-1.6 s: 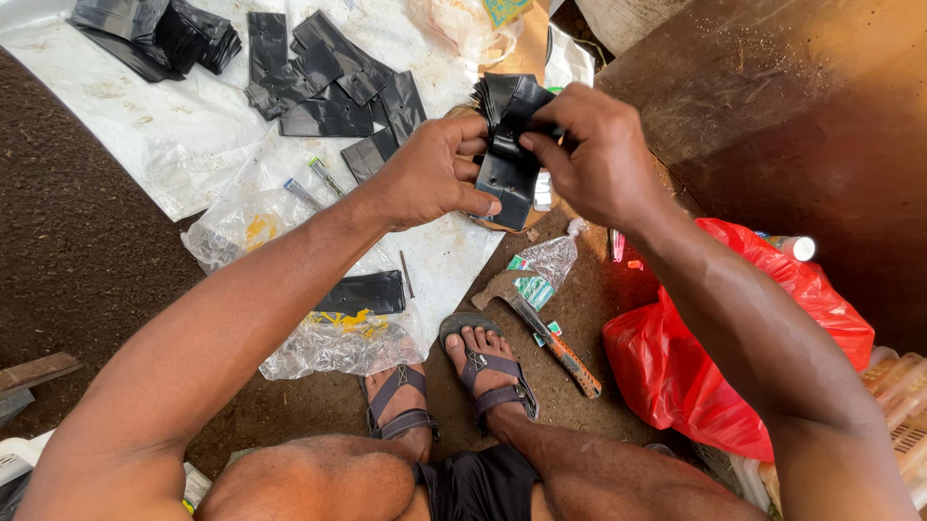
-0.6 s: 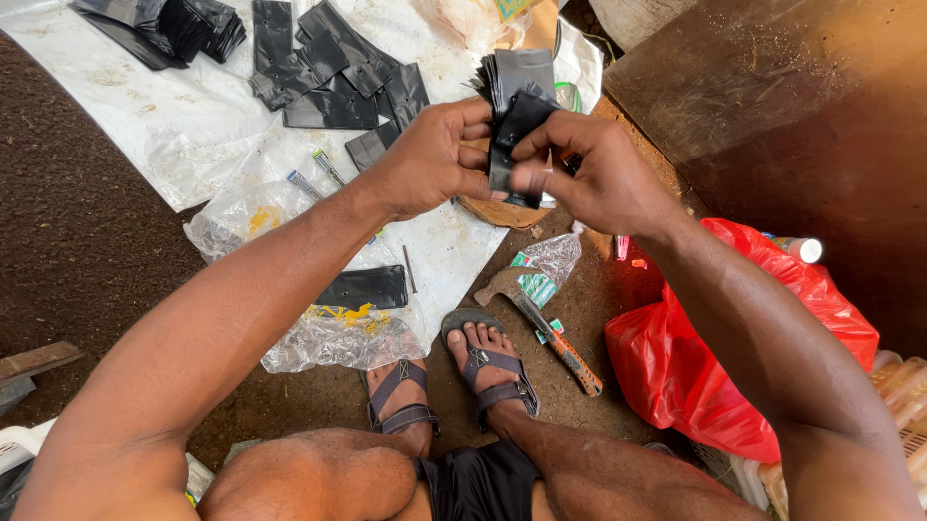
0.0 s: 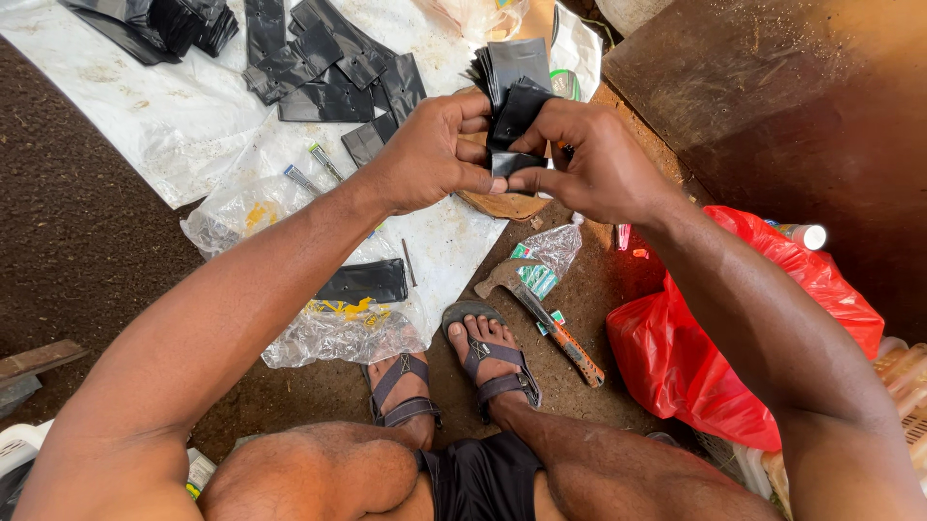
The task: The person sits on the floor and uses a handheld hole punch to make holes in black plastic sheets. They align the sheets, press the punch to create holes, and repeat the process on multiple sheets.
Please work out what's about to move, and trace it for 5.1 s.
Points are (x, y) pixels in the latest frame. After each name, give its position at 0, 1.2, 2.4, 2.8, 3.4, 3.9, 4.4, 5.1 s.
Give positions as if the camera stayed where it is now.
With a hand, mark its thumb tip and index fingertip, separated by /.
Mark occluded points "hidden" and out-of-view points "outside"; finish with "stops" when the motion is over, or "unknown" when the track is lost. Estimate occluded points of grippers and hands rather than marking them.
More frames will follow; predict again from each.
stack of black plastic sheets: (516, 110) (510, 124) (516, 134) (515, 125) (515, 114) (520, 123) (517, 121) (516, 115)
right hand: (515, 185)/(523, 155) (524, 159)/(546, 153) (541, 121)/(559, 112) (516, 188)/(523, 172) (518, 184)/(522, 156) (563, 119)/(582, 102) (530, 159)/(536, 159) (517, 211)/(526, 156)

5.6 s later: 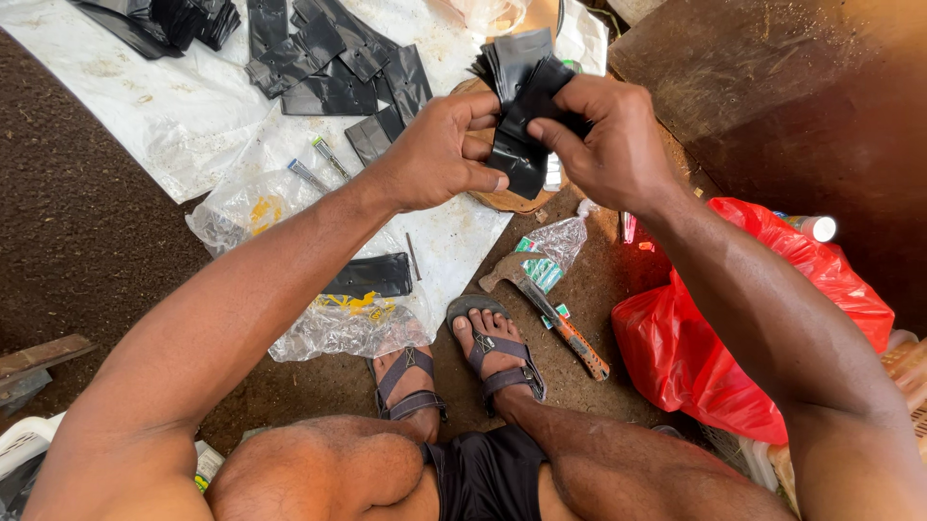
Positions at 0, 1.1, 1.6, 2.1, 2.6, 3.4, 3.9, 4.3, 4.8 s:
stack of black plastic sheets: (524, 111) (521, 111) (522, 110) (522, 97) (522, 98) (526, 106) (524, 90) (524, 83) (525, 81)
left hand: (503, 182)/(525, 124) (508, 180)/(523, 115) (510, 185)/(528, 120) (518, 148)/(519, 115) (513, 172)/(519, 119) (525, 166)/(525, 117) (510, 126)/(517, 119) (504, 134)/(525, 103) (515, 148)/(520, 96)
right hand: (537, 128)/(554, 123) (526, 156)/(533, 144) (540, 112)/(549, 108) (527, 176)/(533, 131) (523, 158)/(531, 143) (543, 110)/(555, 75) (545, 148)/(539, 140) (542, 152)/(555, 147) (537, 138)/(546, 132)

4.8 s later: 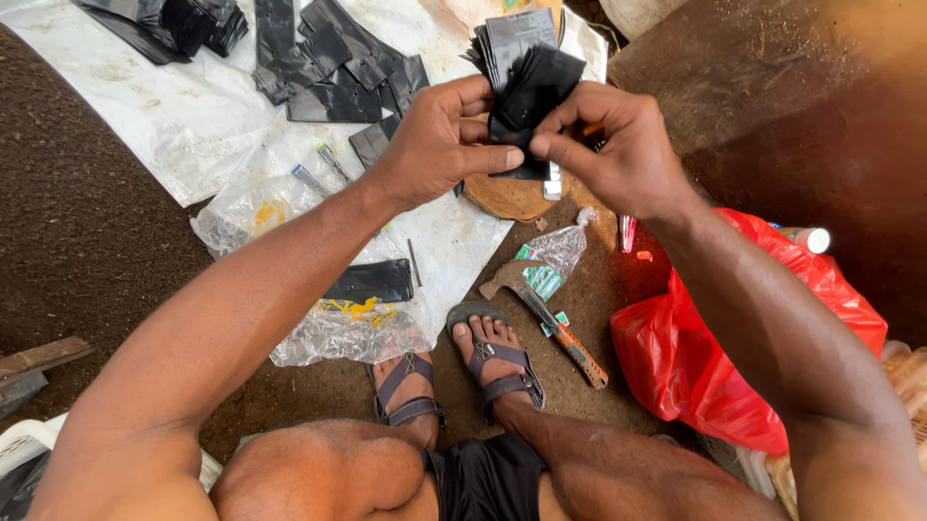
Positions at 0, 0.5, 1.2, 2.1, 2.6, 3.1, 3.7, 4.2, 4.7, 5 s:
stack of black plastic sheets: (526, 94) (526, 98) (529, 94) (525, 87) (520, 98) (526, 88) (513, 97) (532, 105) (497, 113) (495, 108)
orange and metal handheld punch: hidden hidden hidden hidden (612, 107) (590, 178) (573, 167) (559, 158) hidden hidden
left hand: (516, 158)/(521, 108) (520, 159)/(524, 113) (518, 157)/(524, 106) (501, 110)/(513, 117) (486, 100)/(489, 136) (477, 98)/(482, 129) (486, 131)/(519, 90) (468, 77)/(476, 18) (496, 123)/(496, 108) (487, 108)/(484, 62)
right hand: (537, 149)/(546, 143) (536, 145)/(550, 140) (533, 140)/(555, 132) (541, 129)/(548, 125) (565, 93)/(573, 81) (640, 59)/(551, 86) (532, 118)/(529, 113) (550, 125)/(528, 89) (510, 136)/(493, 116) (497, 158)/(485, 140)

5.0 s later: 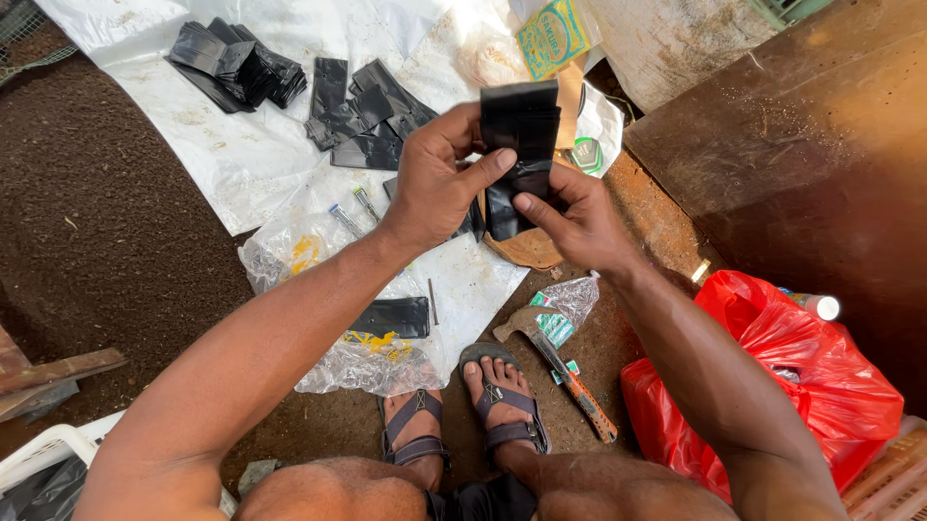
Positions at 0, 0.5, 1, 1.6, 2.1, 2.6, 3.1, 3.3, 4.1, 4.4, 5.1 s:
stack of black plastic sheets: (519, 156) (538, 177) (535, 182) (513, 173) (519, 193) (514, 188) (510, 185) (506, 174) (491, 166) (494, 169) (518, 160)
orange and metal handheld punch: hidden hidden hidden (581, 207) hidden hidden hidden hidden (547, 279) (547, 276) (555, 245)
left hand: (511, 156)/(510, 117) (542, 192)/(566, 161) (539, 178)/(559, 173) (509, 170)/(534, 166) (514, 198)/(536, 176) (505, 191)/(523, 173) (501, 177)/(524, 172) (509, 186)/(522, 173) (507, 201)/(505, 151) (511, 208)/(509, 155) (526, 212)/(541, 152)
right hand: (518, 201)/(508, 183) (560, 198)/(547, 205) (553, 211)/(557, 219) (546, 211)/(559, 203) (537, 210)/(538, 192) (535, 212)/(535, 210) (538, 207)/(546, 210) (545, 206)/(550, 206) (533, 285)/(530, 255) (531, 276)/(516, 251) (563, 243)/(538, 226)

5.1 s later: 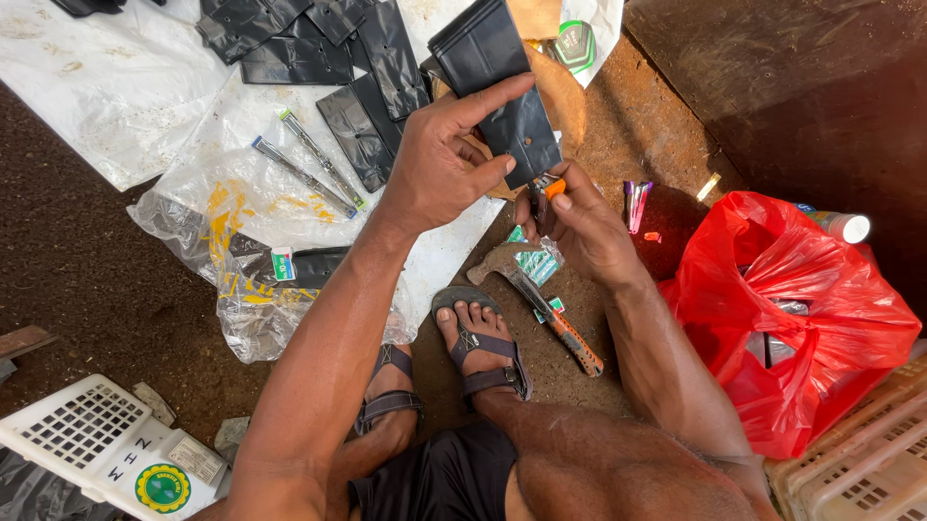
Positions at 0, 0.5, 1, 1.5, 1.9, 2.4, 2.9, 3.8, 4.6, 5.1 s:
stack of black plastic sheets: (500, 91) (527, 99) (531, 102) (533, 102) (534, 105) (527, 103) (527, 105) (535, 101) (499, 102) (509, 105)
orange and metal handheld punch: (549, 195) (556, 200) (558, 198) (559, 196) (562, 197) (576, 192) (582, 192) (553, 193) (603, 171) (610, 185)
left hand: (512, 159)/(528, 80) (526, 169)/(559, 98) (533, 174)/(568, 103) (533, 177)/(570, 103) (539, 179)/(571, 104) (529, 181)/(560, 101) (532, 162)/(555, 103) (537, 162)/(563, 104) (488, 108)/(501, 135) (498, 121)/(515, 135)
right hand: (558, 194)/(529, 170) (560, 206)/(546, 173) (562, 204)/(551, 177) (561, 203)/(552, 174) (562, 204)/(556, 182) (585, 194)/(567, 171) (593, 193)/(573, 170) (561, 196)/(549, 175) (542, 168)/(558, 164) (565, 161)/(574, 159)

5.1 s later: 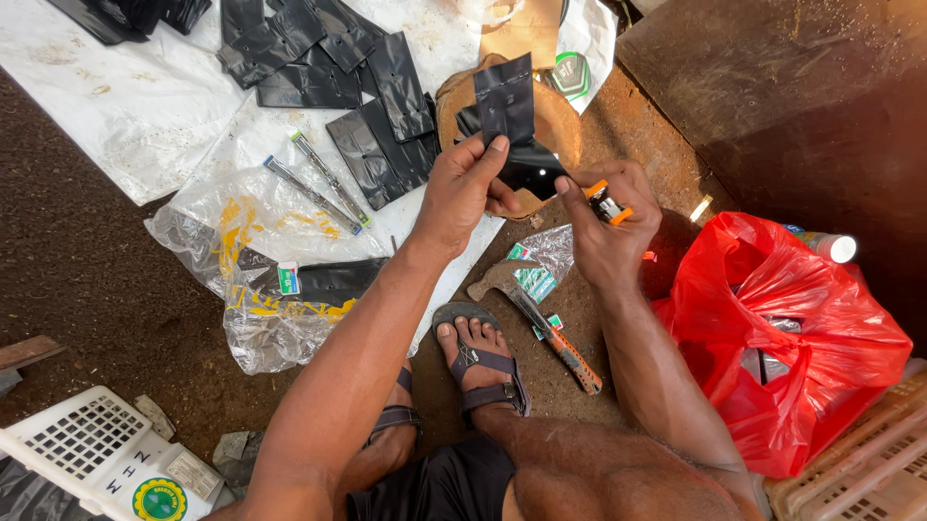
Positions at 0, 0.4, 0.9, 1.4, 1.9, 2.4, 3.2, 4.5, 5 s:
stack of black plastic sheets: (511, 127) (512, 144) (510, 144) (485, 118) (507, 133) (513, 137) (510, 136) (516, 136) (517, 125)
orange and metal handheld punch: (607, 204) (610, 195) (604, 209) (537, 225) (543, 219) (541, 218) (556, 208) (532, 220) (607, 205)
left hand: (501, 142)/(517, 155) (514, 148)/(517, 164) (503, 139)/(518, 153) (477, 116)/(495, 127) (501, 134)/(520, 144) (504, 137)/(526, 144) (502, 134)/(518, 151) (507, 137)/(527, 146) (521, 178)/(532, 163)
right hand: (564, 181)/(573, 179) (575, 186)/(576, 190) (563, 201)/(566, 205) (558, 215)/(527, 208) (557, 212)/(532, 202) (554, 212)/(534, 204) (570, 204)/(545, 195) (539, 213)/(526, 202) (564, 206)/(565, 172)

